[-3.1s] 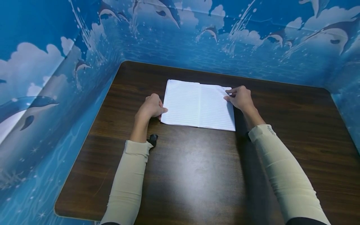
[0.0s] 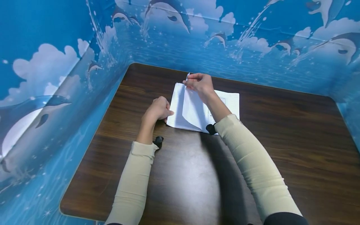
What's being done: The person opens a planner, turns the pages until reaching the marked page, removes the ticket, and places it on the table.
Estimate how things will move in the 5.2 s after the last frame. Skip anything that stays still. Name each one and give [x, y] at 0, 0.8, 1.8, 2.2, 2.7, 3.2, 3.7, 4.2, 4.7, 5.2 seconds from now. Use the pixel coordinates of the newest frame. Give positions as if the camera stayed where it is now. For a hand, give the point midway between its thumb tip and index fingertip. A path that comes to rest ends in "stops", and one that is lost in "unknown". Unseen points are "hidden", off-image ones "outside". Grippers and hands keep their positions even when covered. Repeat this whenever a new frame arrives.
white printed paper ticket: [222, 102] [222, 102] [224, 121] [234, 120] [233, 119] [234, 118] [236, 118] [236, 119] [236, 113] [249, 102]

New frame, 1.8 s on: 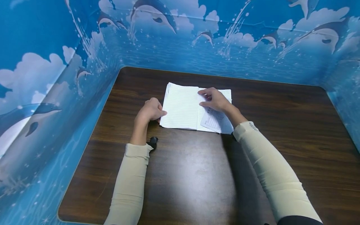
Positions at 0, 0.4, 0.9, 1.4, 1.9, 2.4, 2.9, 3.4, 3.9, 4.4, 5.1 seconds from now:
white printed paper ticket: [213, 117] [223, 116] [223, 115] [224, 114] [226, 114] [226, 115] [226, 109] [238, 98] [256, 99] [255, 111] [262, 112]
right hand: [196, 99] [217, 96] [219, 97] [218, 98] [220, 97] [224, 106] [229, 102] [242, 94] [261, 99] [259, 108] [227, 104]

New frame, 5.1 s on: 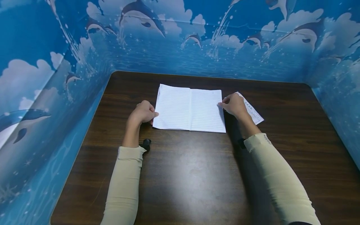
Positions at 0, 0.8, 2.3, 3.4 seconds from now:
lined notebook planner: [190, 109] [190, 110] [196, 108] [200, 108]
left hand: [152, 117] [150, 117] [180, 92] [214, 114]
right hand: [218, 103] [215, 105] [208, 104] [213, 101]

